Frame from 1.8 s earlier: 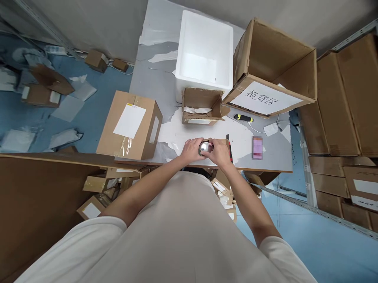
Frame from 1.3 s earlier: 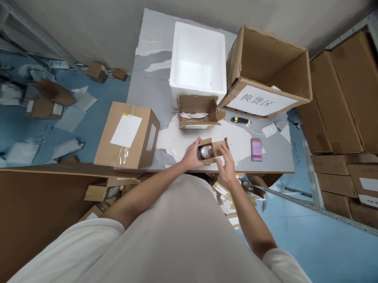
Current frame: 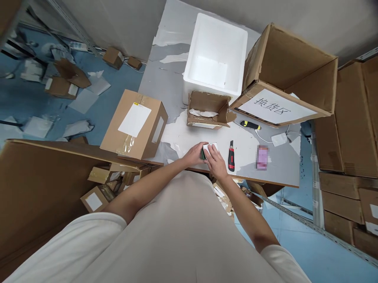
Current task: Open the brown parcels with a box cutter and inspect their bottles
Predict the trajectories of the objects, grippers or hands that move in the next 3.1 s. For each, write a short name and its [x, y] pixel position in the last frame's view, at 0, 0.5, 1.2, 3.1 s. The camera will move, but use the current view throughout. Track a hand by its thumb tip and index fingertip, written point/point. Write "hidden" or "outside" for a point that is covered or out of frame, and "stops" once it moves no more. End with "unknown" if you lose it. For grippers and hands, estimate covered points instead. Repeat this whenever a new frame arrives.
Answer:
small green and white product box: [207, 152] [207, 152] [231, 147] [270, 85]
left hand: [208, 163]/[209, 144] [205, 162]/[208, 144] [194, 129]/[202, 122] [195, 128]/[191, 117]
right hand: [205, 160]/[202, 149] [206, 163]/[205, 150] [235, 154]/[240, 144] [220, 131]/[224, 121]

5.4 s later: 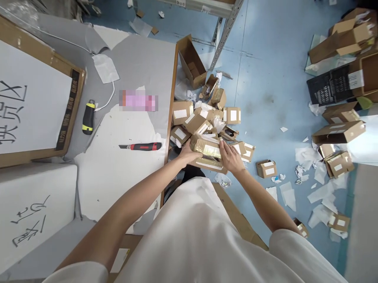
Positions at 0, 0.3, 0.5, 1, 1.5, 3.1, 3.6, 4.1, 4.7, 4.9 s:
small open brown carton with paper padding: [209, 152] [212, 149] [212, 148] [206, 124] hidden hidden hidden hidden hidden hidden
taped brown parcel with white labels: [121, 258] [121, 258] [121, 258] [121, 258] [121, 258] [121, 258] [124, 255] [122, 244] [129, 172] [135, 170]
right hand: [222, 157]/[218, 142] [231, 150]/[221, 143] [235, 147]/[225, 141] [222, 136]/[219, 128] [141, 161]/[139, 160] [178, 144]/[186, 127] outside outside/[52, 276] [121, 184]/[123, 174] [136, 182]/[131, 174]

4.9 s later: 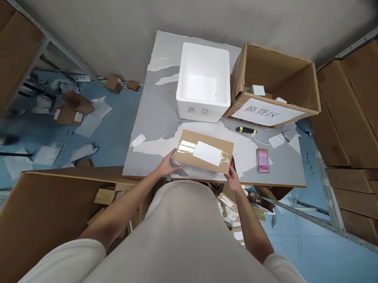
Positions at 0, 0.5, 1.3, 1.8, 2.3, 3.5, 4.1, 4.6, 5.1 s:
taped brown parcel with white labels: [204, 153] [202, 150] [199, 149] [202, 156] [203, 155] [200, 155] [203, 152] [203, 141] [201, 142]
red and black box cutter: [233, 164] [233, 164] [233, 164] [233, 164] [233, 164] [233, 164] [233, 164] [231, 159] [215, 151]
left hand: [182, 164]/[179, 148] [180, 149]/[178, 143] [178, 165]/[179, 157] [179, 150]/[178, 154] unknown
right hand: [224, 171]/[223, 164] [225, 154]/[223, 150] [218, 168]/[218, 161] [228, 156]/[225, 163] [220, 172]/[220, 164] [219, 174]/[218, 165] [229, 154]/[225, 157] [230, 165]/[236, 160] unknown

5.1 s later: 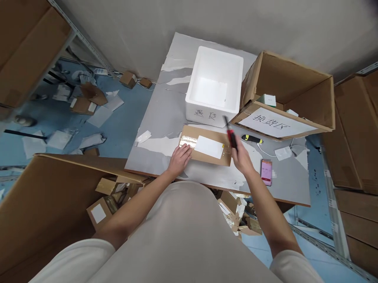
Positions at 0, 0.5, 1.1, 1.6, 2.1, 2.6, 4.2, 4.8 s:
red and black box cutter: [220, 159] [186, 141] [189, 140] [202, 140] [235, 141] [281, 156] [268, 155] [263, 166]
left hand: [190, 157]/[193, 150] [190, 157]/[194, 150] [190, 156]/[193, 150] [190, 156]/[193, 150] [192, 157]/[195, 151] [195, 158]/[195, 149] [204, 162]/[198, 138] unknown

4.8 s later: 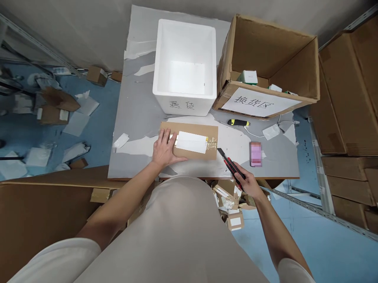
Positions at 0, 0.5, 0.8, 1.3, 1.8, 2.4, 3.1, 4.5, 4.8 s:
taped brown parcel with white labels: [188, 141] [189, 141] [185, 136] [181, 139] [183, 139] [176, 146] [181, 143] [180, 143] [179, 140]
red and black box cutter: [231, 166] [238, 165] [209, 151] [204, 132] [206, 160] [215, 151] [220, 155] [216, 156] [217, 152]
right hand: [235, 173]/[232, 162] [238, 171]/[240, 160] [211, 156]/[210, 150] [205, 137]/[206, 133] [207, 165]/[207, 162] [215, 155]/[214, 152] [223, 160]/[225, 149] [224, 173]/[220, 157] unknown

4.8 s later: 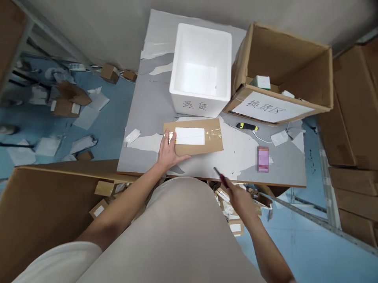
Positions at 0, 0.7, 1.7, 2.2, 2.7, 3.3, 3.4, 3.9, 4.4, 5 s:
taped brown parcel with white labels: [193, 137] [195, 144] [198, 150] [199, 145] [199, 142] [199, 143] [199, 143] [200, 144] [200, 144] [202, 147]
red and black box cutter: [230, 150] [232, 141] [236, 156] [233, 141] [187, 141] [237, 151] [242, 152] [240, 157] [240, 159] [239, 173]
left hand: [192, 156]/[177, 131] [168, 146]/[168, 142] [171, 158]/[169, 152] [177, 150]/[174, 142] [184, 156]/[186, 151] [184, 156]/[185, 151] [184, 156]/[185, 151] [195, 160]/[190, 139] stops

